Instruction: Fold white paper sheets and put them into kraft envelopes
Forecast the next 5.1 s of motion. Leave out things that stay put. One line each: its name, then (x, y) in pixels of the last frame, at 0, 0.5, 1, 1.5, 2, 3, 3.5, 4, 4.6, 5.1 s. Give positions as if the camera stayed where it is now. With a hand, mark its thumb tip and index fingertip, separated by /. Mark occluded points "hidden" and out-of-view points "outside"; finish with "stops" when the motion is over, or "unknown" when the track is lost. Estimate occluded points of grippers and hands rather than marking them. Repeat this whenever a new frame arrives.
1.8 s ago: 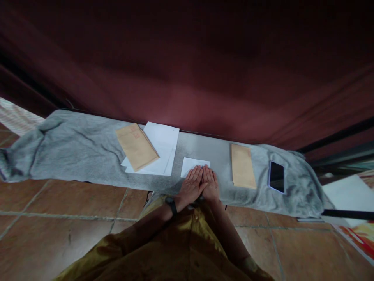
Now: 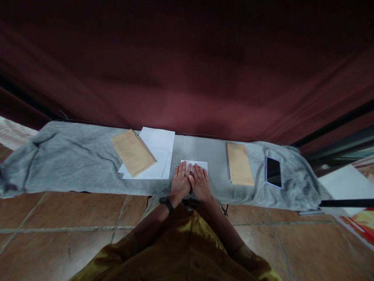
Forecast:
left hand: (188, 178)/(190, 165) (189, 176)/(188, 165) (187, 177)/(184, 166) (203, 179)/(203, 168) (205, 180)/(209, 172) (234, 228)/(234, 202) (201, 181)/(203, 171) (186, 172)/(184, 162) (188, 171)/(187, 165) (191, 177)/(185, 167)
right hand: (191, 177)/(192, 167) (194, 177)/(197, 166) (202, 177)/(207, 166) (204, 178)/(203, 167) (278, 134)/(282, 128) (262, 138)/(270, 135) (204, 172)/(201, 167) (200, 176)/(203, 165) (197, 182)/(197, 168) (205, 172)/(203, 168)

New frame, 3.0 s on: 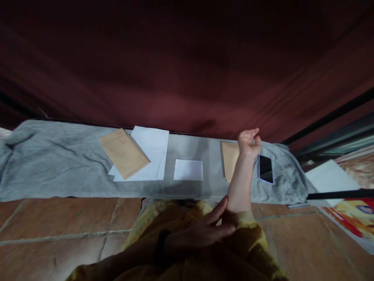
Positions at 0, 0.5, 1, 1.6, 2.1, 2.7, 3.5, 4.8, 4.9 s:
left hand: (230, 227)/(230, 201) (197, 181)/(198, 170) (181, 172)/(179, 162) (184, 171)/(182, 165) (187, 176)/(180, 167) (177, 172)/(180, 161) (192, 178)/(195, 167) (184, 174)/(185, 162) (184, 173)/(182, 161)
right hand: (255, 137)/(263, 134) (199, 171)/(196, 166) (196, 175)/(198, 165) (192, 181)/(193, 167) (201, 171)/(198, 168) (204, 177)/(204, 168) (196, 172)/(196, 165) (189, 173)/(187, 164) (189, 172)/(190, 163)

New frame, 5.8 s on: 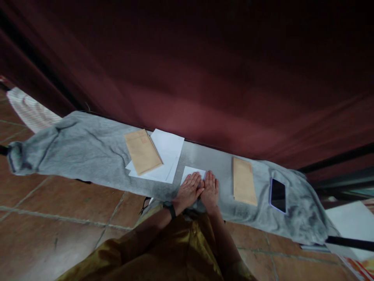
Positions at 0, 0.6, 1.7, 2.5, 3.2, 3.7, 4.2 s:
kraft envelope: (143, 151) (143, 151) (143, 151) (143, 151) (143, 151) (143, 150) (169, 168)
left hand: (203, 189)/(201, 177) (199, 199)/(200, 184) (193, 188)/(192, 175) (196, 180)/(196, 167) (181, 172)/(183, 163) (148, 170)/(151, 170) (178, 187)/(183, 185)
right hand: (203, 184)/(206, 173) (201, 185)/(202, 174) (199, 185)/(202, 175) (201, 185)/(206, 175) (201, 185)/(206, 175) (201, 186)/(206, 176) (194, 182)/(193, 175)

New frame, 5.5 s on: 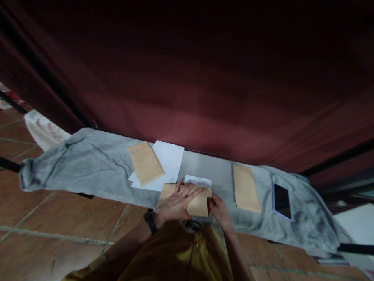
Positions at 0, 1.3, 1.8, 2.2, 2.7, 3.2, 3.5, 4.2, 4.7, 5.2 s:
folded white paper sheet: (198, 183) (198, 183) (198, 183) (198, 183) (201, 186) (208, 180) (206, 186) (204, 193) (204, 189) hidden
kraft envelope: (185, 200) (182, 209) (188, 211) (182, 200) (171, 194) (168, 195) (169, 194) (175, 196) (179, 197) (184, 195)
left hand: (191, 217)/(200, 190) (190, 223)/(207, 212) (184, 223)/(200, 206) (179, 212)/(191, 191) (172, 203)/(172, 181) (168, 205)/(168, 182) (170, 206)/(169, 182) (175, 208)/(177, 184) (181, 210)/(185, 186) (185, 206)/(188, 183)

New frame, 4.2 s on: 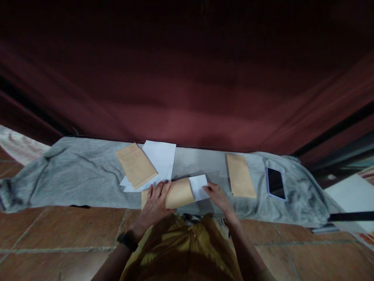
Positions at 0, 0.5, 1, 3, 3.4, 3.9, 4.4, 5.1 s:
kraft envelope: (169, 195) (174, 196) (178, 193) (188, 174) stops
left hand: (171, 207)/(170, 183) (177, 208)/(178, 184) (181, 203)/(181, 180) (182, 185)/(182, 181) (193, 176)/(194, 166) (198, 170)/(199, 161) (198, 182)/(200, 172) (196, 210)/(198, 196)
right hand: (204, 188)/(205, 194) (197, 194)/(192, 194) unknown

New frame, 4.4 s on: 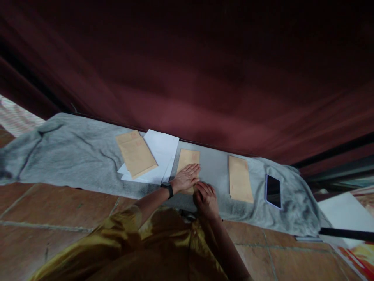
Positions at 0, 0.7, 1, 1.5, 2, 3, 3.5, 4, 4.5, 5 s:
left hand: (198, 180)/(201, 170) (193, 207)/(197, 193) (192, 208)/(197, 194) (192, 207)/(197, 194) (192, 207)/(196, 194) (190, 202)/(193, 192) (185, 196)/(191, 190) (184, 191)/(190, 187) (181, 192)/(189, 186) (184, 203)/(187, 191)
right hand: (199, 193)/(195, 186) (195, 187)/(191, 179) (193, 173)/(192, 164) (193, 168)/(195, 159) (194, 177)/(194, 167) (194, 170)/(193, 160) (195, 179)/(194, 170) (197, 190)/(194, 183) (186, 201)/(184, 190) (190, 201)/(188, 189)

